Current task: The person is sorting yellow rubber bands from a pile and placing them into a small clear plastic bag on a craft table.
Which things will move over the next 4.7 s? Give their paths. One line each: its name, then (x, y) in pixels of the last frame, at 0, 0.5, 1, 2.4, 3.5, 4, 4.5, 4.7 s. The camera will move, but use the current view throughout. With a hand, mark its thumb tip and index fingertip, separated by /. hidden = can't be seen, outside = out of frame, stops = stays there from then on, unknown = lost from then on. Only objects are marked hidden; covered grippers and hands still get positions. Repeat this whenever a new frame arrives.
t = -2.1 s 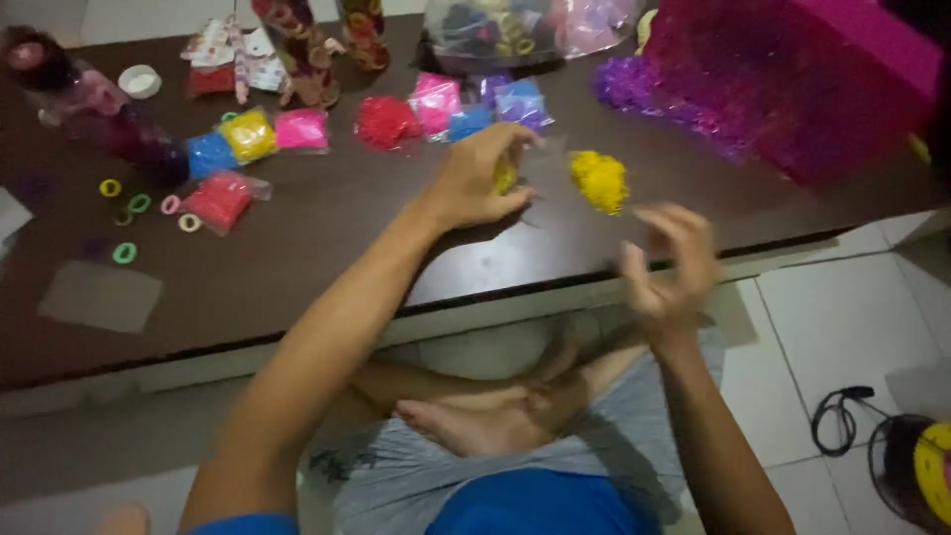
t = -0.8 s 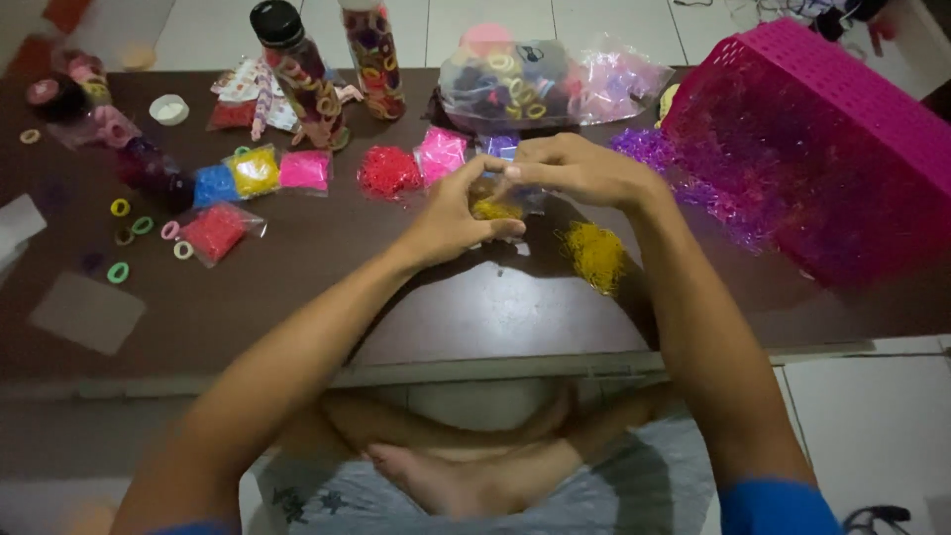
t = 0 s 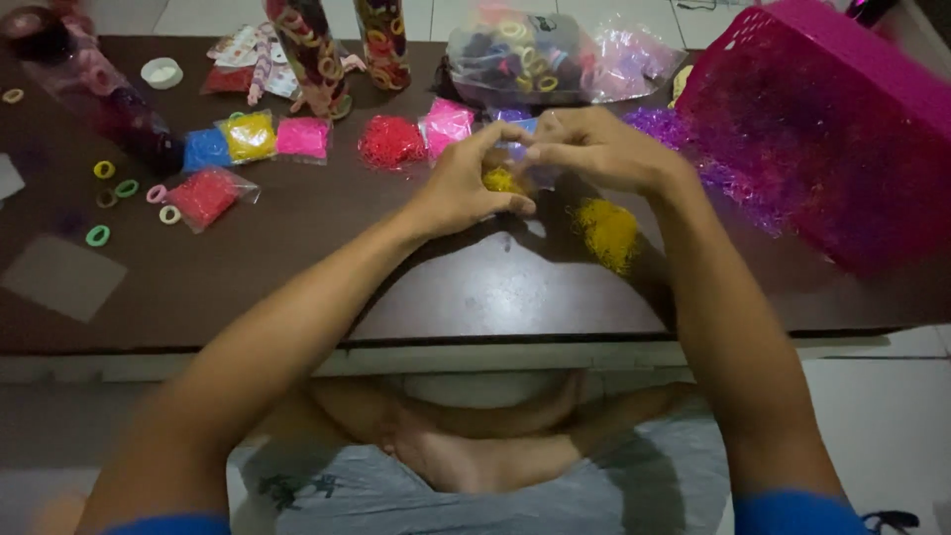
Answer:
small clear plastic bag of yellow rubber bands: (508, 178) (512, 183) (516, 183) (512, 189) (513, 178) (494, 157) (498, 160) (500, 163)
left hand: (526, 213)/(532, 141) (524, 221)/(537, 144) (531, 219)/(542, 145) (525, 223)/(544, 146) (520, 207)/(530, 130) (511, 185)/(504, 98) (511, 188)/(508, 101) (509, 192)/(512, 108)
right hand: (528, 159)/(528, 182) (533, 159)/(534, 182) (542, 162)/(536, 194) (539, 157)/(512, 185) (575, 130)/(555, 160) (591, 198)/(589, 188) (586, 212)/(576, 207) (575, 127)/(577, 125)

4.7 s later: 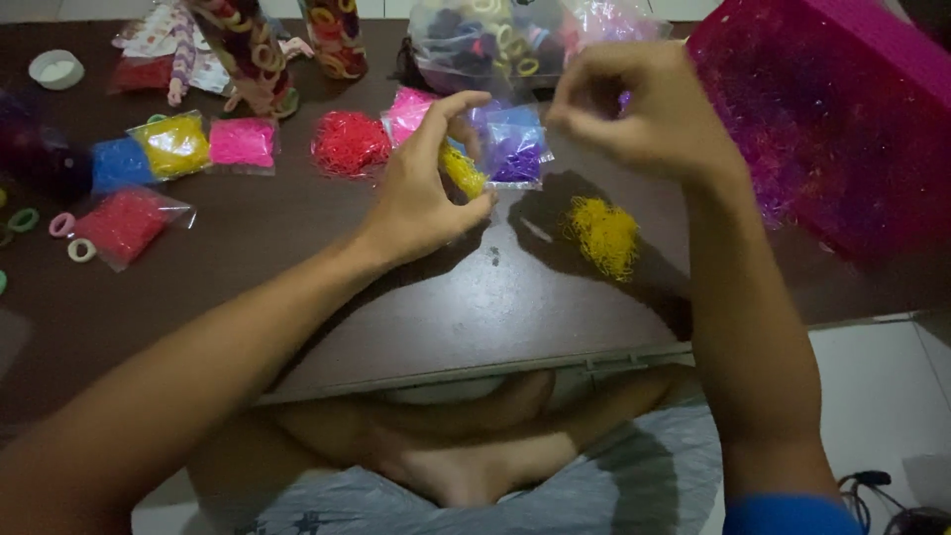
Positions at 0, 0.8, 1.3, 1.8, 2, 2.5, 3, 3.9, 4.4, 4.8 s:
small clear plastic bag of yellow rubber bands: (471, 160) (474, 171) (479, 183) (466, 169) (452, 155) (457, 159) (458, 162) (468, 179) (473, 192) (473, 193)
left hand: (484, 192)/(482, 96) (489, 200)/(492, 105) (487, 214)/(508, 123) (479, 194)/(481, 99) (477, 184)/(459, 81) (478, 187)/(466, 83) (479, 190)/(471, 88) (486, 204)/(494, 109) (496, 219)/(515, 120) (497, 217)/(515, 122)
right hand: (556, 116)/(559, 114) (577, 95)/(551, 107) (528, 149)/(490, 175) (608, 72)/(573, 69) (576, 188)/(568, 183) (574, 223)/(564, 217) (561, 102)/(552, 95) (526, 139)/(517, 144) (505, 151)/(497, 204) (506, 157)/(513, 212)

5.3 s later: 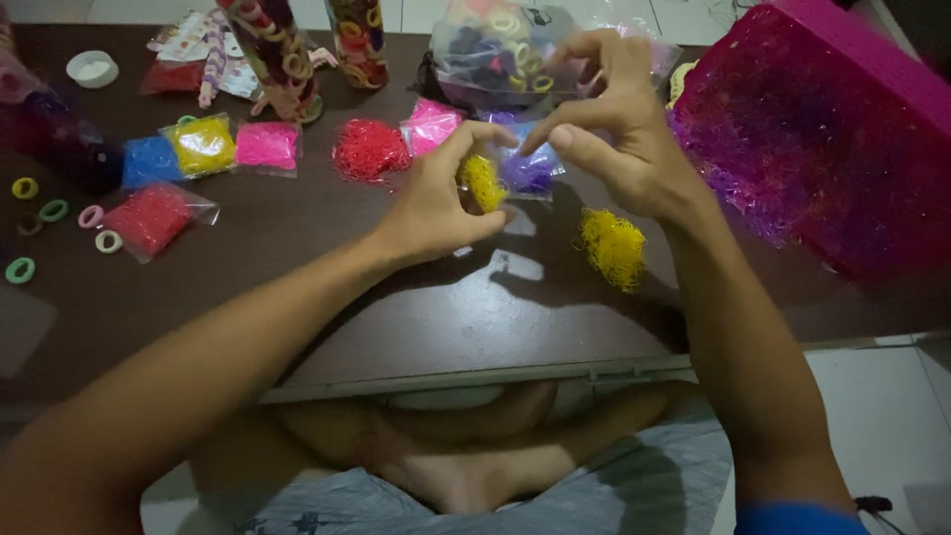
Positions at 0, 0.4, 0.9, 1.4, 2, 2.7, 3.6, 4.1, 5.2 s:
small clear plastic bag of yellow rubber bands: (489, 178) (494, 188) (515, 168) (504, 176) (501, 177) (491, 190) (466, 167) (469, 178) (483, 216)
left hand: (501, 216)/(509, 142) (518, 225)/(519, 150) (504, 170)/(512, 140) (506, 174)/(514, 149) (508, 181)/(517, 156) (506, 202)/(513, 126) (493, 185)/(482, 102) (487, 201)/(490, 122) (502, 231)/(528, 151)
right hand: (555, 142)/(527, 151) (529, 145)/(503, 180) (560, 122)/(533, 145) (540, 143)/(503, 154) (540, 149)/(507, 158) (539, 137)/(513, 154) (591, 235)/(572, 233) (564, 135)/(558, 128) (506, 229)/(490, 212)

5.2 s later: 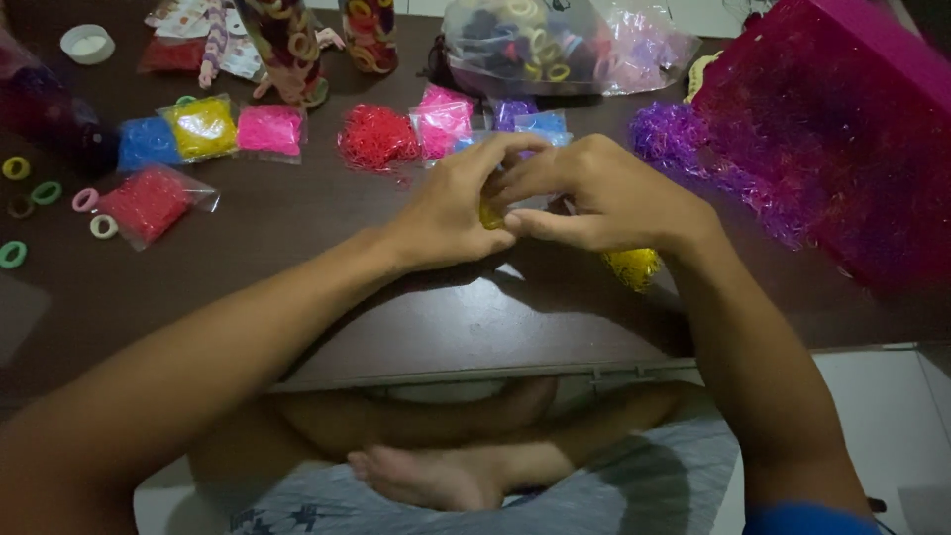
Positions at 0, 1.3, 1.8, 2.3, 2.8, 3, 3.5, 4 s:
small clear plastic bag of yellow rubber bands: (493, 210) (480, 171) (484, 174) (490, 181) (502, 181) (504, 180) (508, 198) (512, 199)
left hand: (512, 226)/(543, 145) (512, 195)/(510, 112) (512, 198)/(511, 114) (515, 206)/(526, 129) (523, 204)/(539, 132) (523, 205)/(537, 130) (530, 229)/(550, 153) (533, 230)/(552, 158)
right hand: (518, 224)/(501, 206) (626, 324)/(619, 178) (588, 277)/(579, 218) (633, 232)/(611, 178) (659, 198)/(641, 167) (666, 198)/(649, 169) (674, 224)/(655, 205) (658, 280)/(667, 263)

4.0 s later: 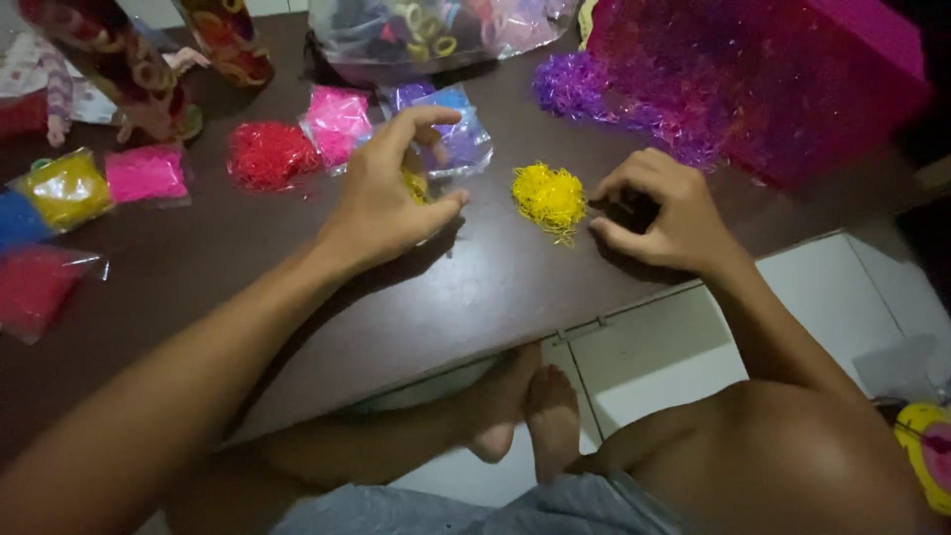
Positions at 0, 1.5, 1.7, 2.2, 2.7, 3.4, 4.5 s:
small clear plastic bag of yellow rubber bands: (428, 174) (413, 197) (410, 196) (425, 195) (447, 181) stops
left hand: (460, 201)/(457, 121) (442, 225)/(442, 123) (436, 223)/(436, 121) (445, 237)/(441, 117) (447, 215)/(457, 164) (452, 215)/(462, 164) (441, 189)/(460, 169)
right hand: (598, 219)/(602, 200) (467, 152)/(471, 149) (504, 208)/(464, 184) (472, 188)/(445, 196) (491, 182)/(480, 178) (481, 160)/(471, 171) (481, 149)/(462, 154)

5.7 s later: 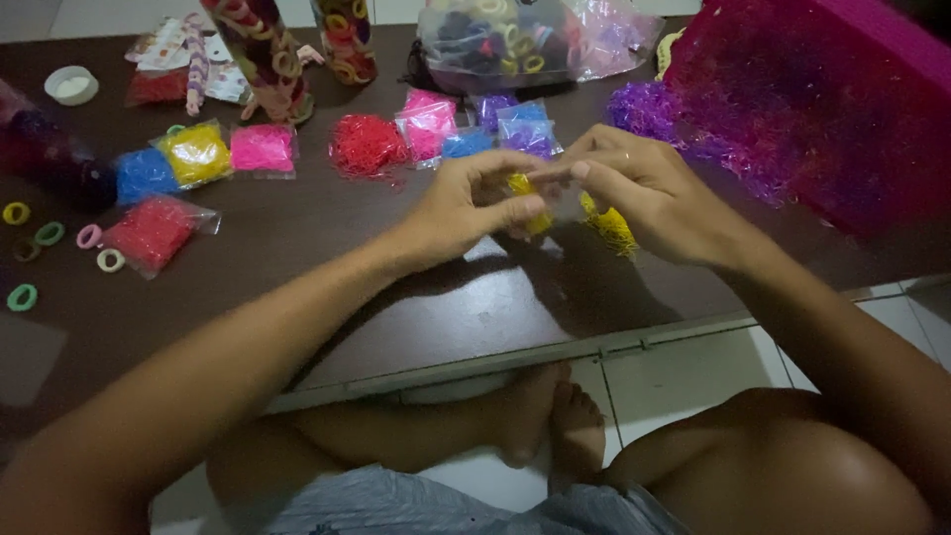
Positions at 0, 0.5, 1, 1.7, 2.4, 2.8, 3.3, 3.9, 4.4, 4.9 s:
small clear plastic bag of yellow rubber bands: (530, 204) (509, 203) (516, 208) (463, 141) (479, 164) (491, 179) (493, 182) stops
left hand: (534, 211)/(548, 175) (518, 225)/(536, 145) (532, 242)/(544, 156) (492, 167)/(473, 79) (505, 191)/(499, 109) (509, 210)/(517, 124) (515, 215)/(521, 130) (513, 217)/(523, 132) stops
right hand: (585, 169)/(549, 185) (581, 162)/(557, 160) (582, 183)/(565, 211) (622, 189)/(622, 181) (628, 171)/(622, 164) (620, 188)/(612, 180) (607, 185)/(601, 181) (586, 216)/(583, 211) (587, 232)/(583, 227) (582, 233)/(588, 216)

